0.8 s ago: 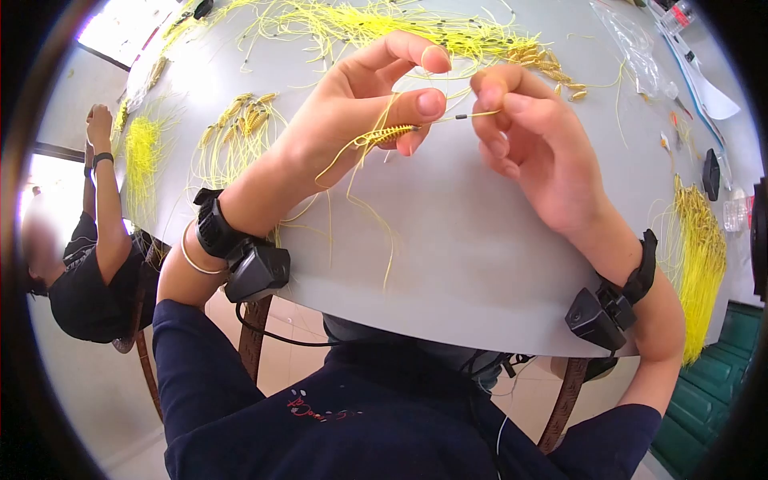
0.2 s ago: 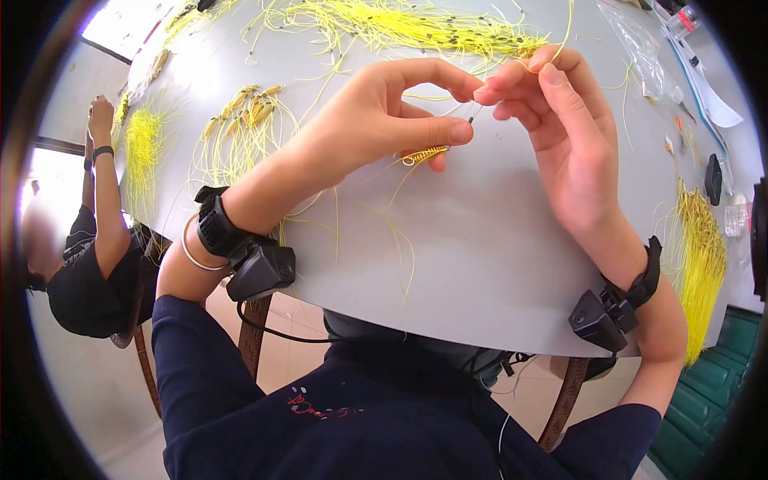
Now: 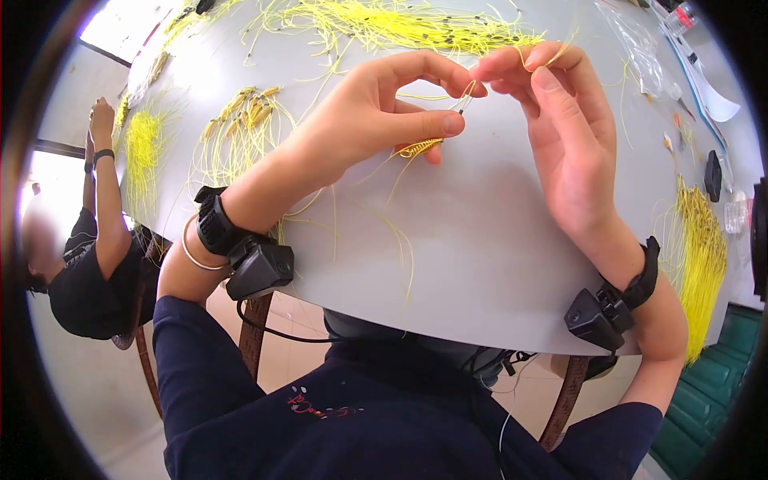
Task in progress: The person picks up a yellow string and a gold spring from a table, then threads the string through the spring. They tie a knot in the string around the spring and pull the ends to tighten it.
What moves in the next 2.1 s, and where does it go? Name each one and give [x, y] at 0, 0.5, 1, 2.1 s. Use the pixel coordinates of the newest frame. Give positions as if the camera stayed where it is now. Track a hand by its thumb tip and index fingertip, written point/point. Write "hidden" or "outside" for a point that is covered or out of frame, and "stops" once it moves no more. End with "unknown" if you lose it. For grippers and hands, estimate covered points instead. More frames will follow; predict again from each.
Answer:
gold coil spring: [419, 148] [415, 157] [411, 145] [403, 220]
yellow string with black bead: [462, 110] [461, 125] [468, 123] [483, 141]
left hand: [464, 123]/[470, 91] [451, 139]/[429, 145] [448, 125]/[423, 113] [486, 158]/[473, 191]
right hand: [547, 77]/[526, 68] [487, 94]/[470, 101] [499, 96]/[473, 117] [535, 59]/[515, 70]

